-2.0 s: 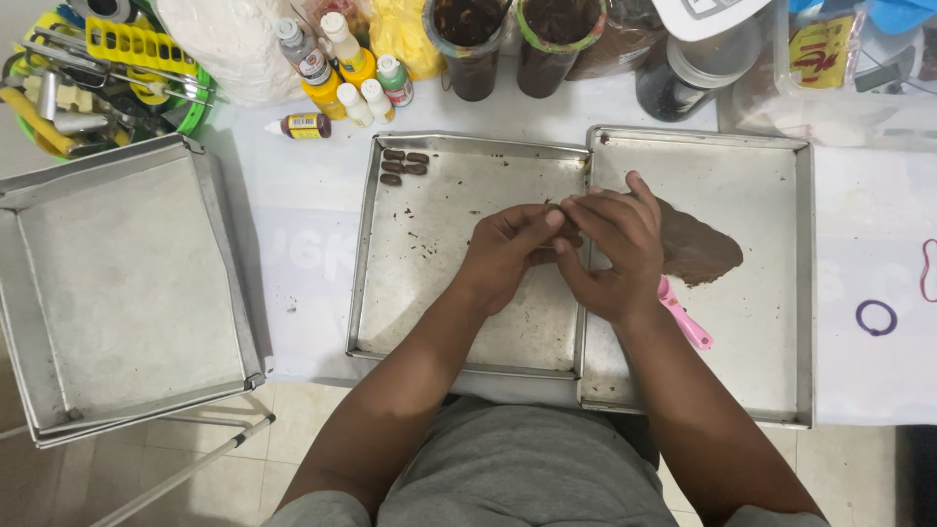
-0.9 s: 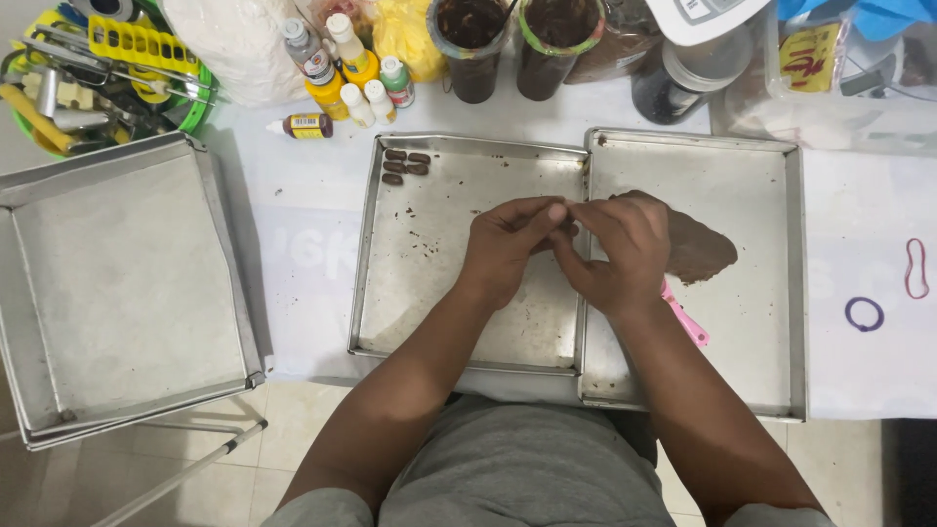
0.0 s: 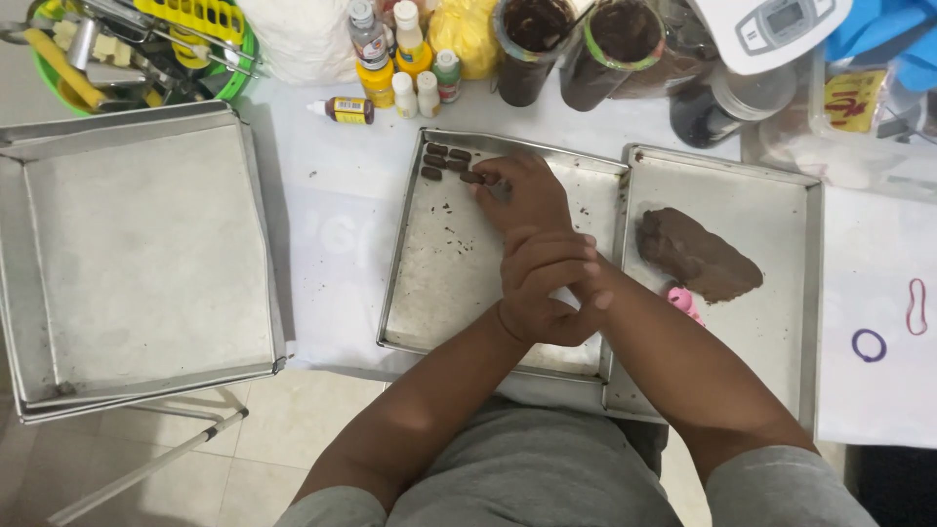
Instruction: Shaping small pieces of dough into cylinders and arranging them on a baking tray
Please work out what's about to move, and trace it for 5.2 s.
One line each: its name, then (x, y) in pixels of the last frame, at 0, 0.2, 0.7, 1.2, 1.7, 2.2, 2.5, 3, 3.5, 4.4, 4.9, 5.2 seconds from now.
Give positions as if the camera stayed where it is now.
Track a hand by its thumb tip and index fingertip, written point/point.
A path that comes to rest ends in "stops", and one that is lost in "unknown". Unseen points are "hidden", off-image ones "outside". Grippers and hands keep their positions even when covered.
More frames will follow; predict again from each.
pink measuring spoon: (687, 307) (687, 307) (687, 307) (687, 307) (687, 307) (687, 307) (698, 318) (721, 318) (757, 309) (725, 309) (698, 325) (696, 311)
small brown dough piece: (473, 177) (459, 177) (455, 176) (451, 175) (457, 181) stops
left hand: (615, 299)/(597, 270) (617, 300)/(601, 262) (615, 296)/(604, 267) (616, 295)/(606, 270) (613, 291)/(604, 266) (607, 278)/(599, 267) (615, 277)/(606, 267) (618, 277)/(612, 267) (620, 276)/(615, 266) (625, 277)/(619, 265) (636, 267)/(636, 255) (657, 288)/(681, 261)
right hand: (477, 186)/(478, 173) (462, 187)/(462, 171) (459, 184)/(457, 171) (459, 183)/(461, 171) (473, 187)/(472, 169) (675, 289)/(671, 282) (701, 330)/(710, 325) (717, 333)/(728, 333) (758, 328)/(760, 306) (713, 323)/(716, 307) (686, 328)/(678, 313) (697, 322)/(675, 312)

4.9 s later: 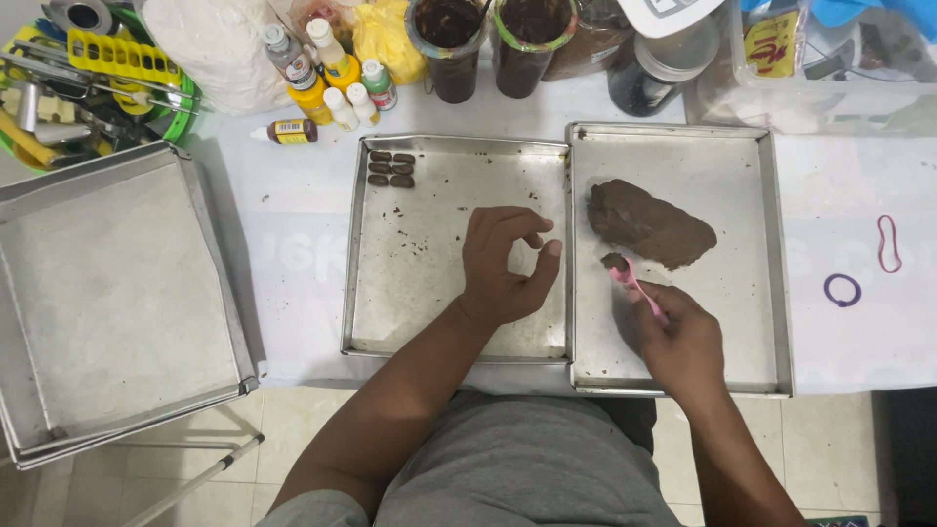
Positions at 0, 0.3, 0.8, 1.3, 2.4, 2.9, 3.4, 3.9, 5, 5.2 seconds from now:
pink measuring spoon: (638, 290) (632, 276) (629, 274) (626, 275) (645, 264) stops
small brown dough piece: (613, 262) (609, 254) (612, 258) (609, 262) (582, 237) (548, 188) hidden hidden hidden hidden
left hand: (554, 240)/(551, 228) (581, 258)/(596, 228) (600, 270)/(614, 254) (595, 277)/(616, 247) (582, 241)/(583, 217) (543, 187)/(542, 187) (454, 166)/(520, 156) (390, 178)/(473, 126) (409, 171)/(504, 132) (402, 169)/(492, 126)
right hand: (635, 295)/(627, 282) (641, 287)/(622, 280) (641, 281)/(621, 277) (638, 283)/(619, 278) (596, 263)/(605, 224) (556, 199)/(551, 167) (502, 237)/(494, 218) (464, 285)/(458, 225) (473, 294)/(464, 232) (486, 274)/(480, 215)

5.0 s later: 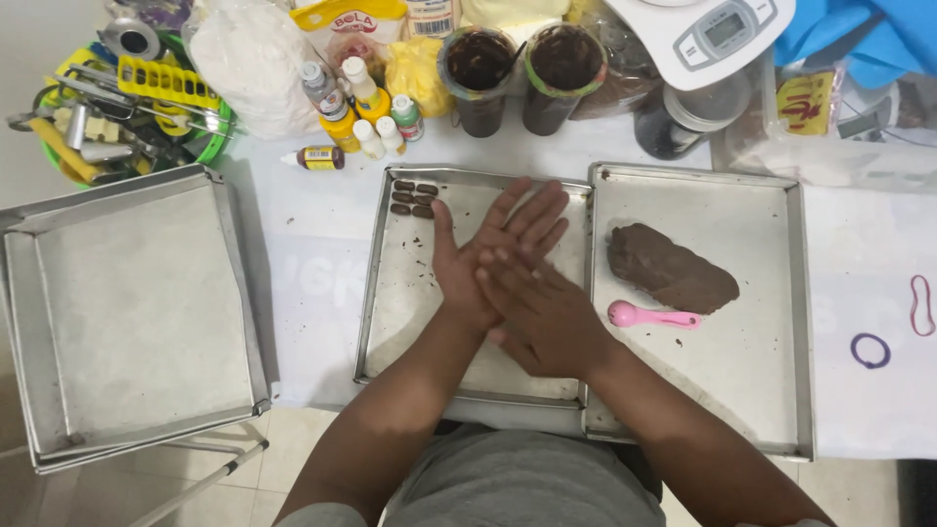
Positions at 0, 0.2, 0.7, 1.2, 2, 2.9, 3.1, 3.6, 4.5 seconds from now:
left hand: (429, 204)/(525, 172) (422, 202)/(513, 165) (420, 201)/(517, 164) (420, 205)/(517, 164) (452, 195)/(541, 188) (485, 202)/(564, 210) (487, 204)/(567, 212) (474, 201)/(555, 199) (440, 203)/(532, 177)
right hand: (483, 330)/(479, 268) (498, 311)/(495, 252) (494, 315)/(487, 257) (487, 317)/(482, 258) (526, 278)/(527, 253) (513, 286)/(518, 252) (514, 284)/(519, 254) (515, 286)/(516, 250) (498, 306)/(497, 248)

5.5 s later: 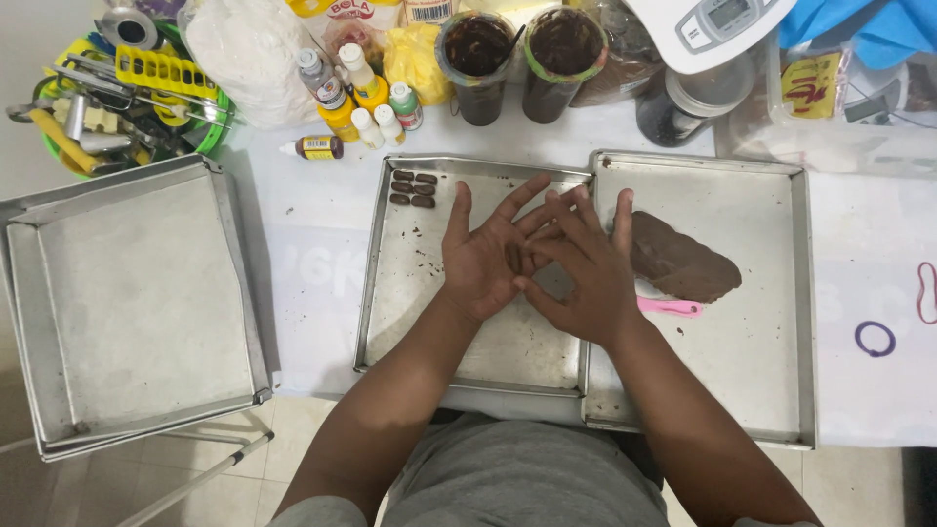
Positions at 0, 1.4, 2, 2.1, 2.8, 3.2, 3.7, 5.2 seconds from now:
small brown dough piece: (514, 258) hidden (503, 248) (508, 251) (524, 212) (451, 188) (385, 209) (398, 211)
left hand: (458, 185)/(547, 176) (429, 188)/(519, 158) (422, 193)/(516, 157) (425, 194)/(519, 157) (537, 349)/(541, 269) (537, 374)/(547, 315) (514, 373)/(529, 317) (557, 295)/(559, 301)
right hand: (511, 278)/(524, 246) (491, 296)/(485, 238) (514, 265)/(516, 225) (512, 262)/(519, 233) (527, 236)/(526, 209) (452, 194)/(455, 184) (392, 213)/(395, 206) (694, 259)/(705, 238)

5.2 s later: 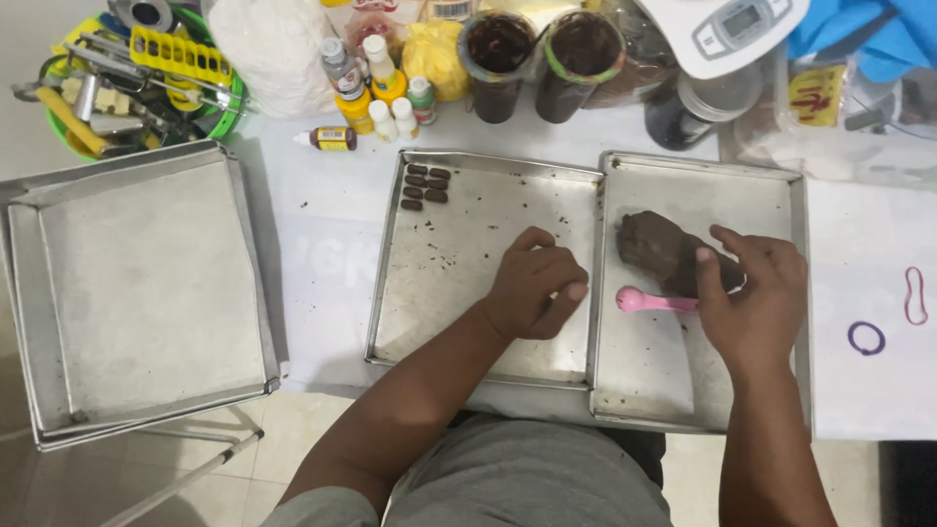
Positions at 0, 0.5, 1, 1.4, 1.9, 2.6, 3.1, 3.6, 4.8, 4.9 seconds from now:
pink measuring spoon: (654, 302) (654, 302) (659, 296) (654, 305) (677, 316) stops
left hand: (579, 284)/(577, 292) (567, 271)/(571, 282) (559, 277)/(567, 287) (558, 280)/(566, 291) (558, 281)/(566, 295) (558, 278)/(563, 295) (560, 279)/(563, 296) (568, 277)/(568, 295) (611, 276)/(603, 258) (613, 277)/(607, 260)
right hand: (702, 253)/(712, 233) (717, 313)/(732, 302) (682, 315)/(684, 306) (668, 324)/(669, 310) (666, 309)/(684, 293) (667, 285)/(692, 284) (713, 277)/(727, 272) (774, 264)/(773, 253) (780, 270)/(774, 254) (778, 271)/(771, 255)

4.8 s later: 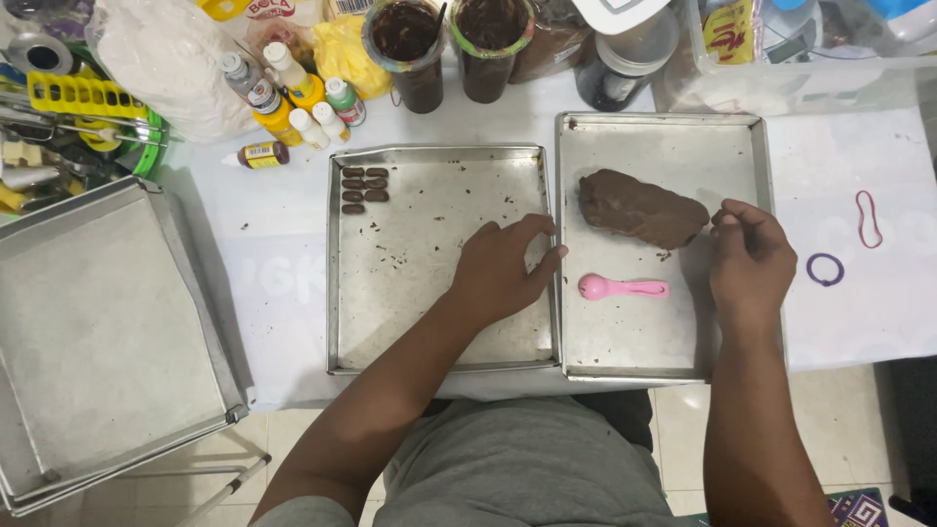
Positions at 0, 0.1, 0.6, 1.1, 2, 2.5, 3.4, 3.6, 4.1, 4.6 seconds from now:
small brown dough piece: (719, 218) (717, 220) (713, 210) (708, 218) (472, 239) hidden hidden hidden hidden (468, 226)
left hand: (560, 252)/(552, 235) (562, 253)/(556, 237) (572, 255)/(566, 235) (564, 247)/(561, 228) (427, 168)/(512, 154) (374, 177)/(455, 132) (372, 184)/(464, 131) (371, 184)/(463, 132) (380, 185)/(469, 136) (383, 181)/(463, 140)
right hand: (731, 222)/(724, 206) (729, 223)/(720, 208) (726, 211)/(709, 199) (701, 225)/(707, 209) (471, 249)/(469, 231) (456, 296)/(441, 245) (462, 277)/(460, 206) (458, 317)/(438, 254) (466, 282)/(460, 216) (476, 266)/(478, 201)

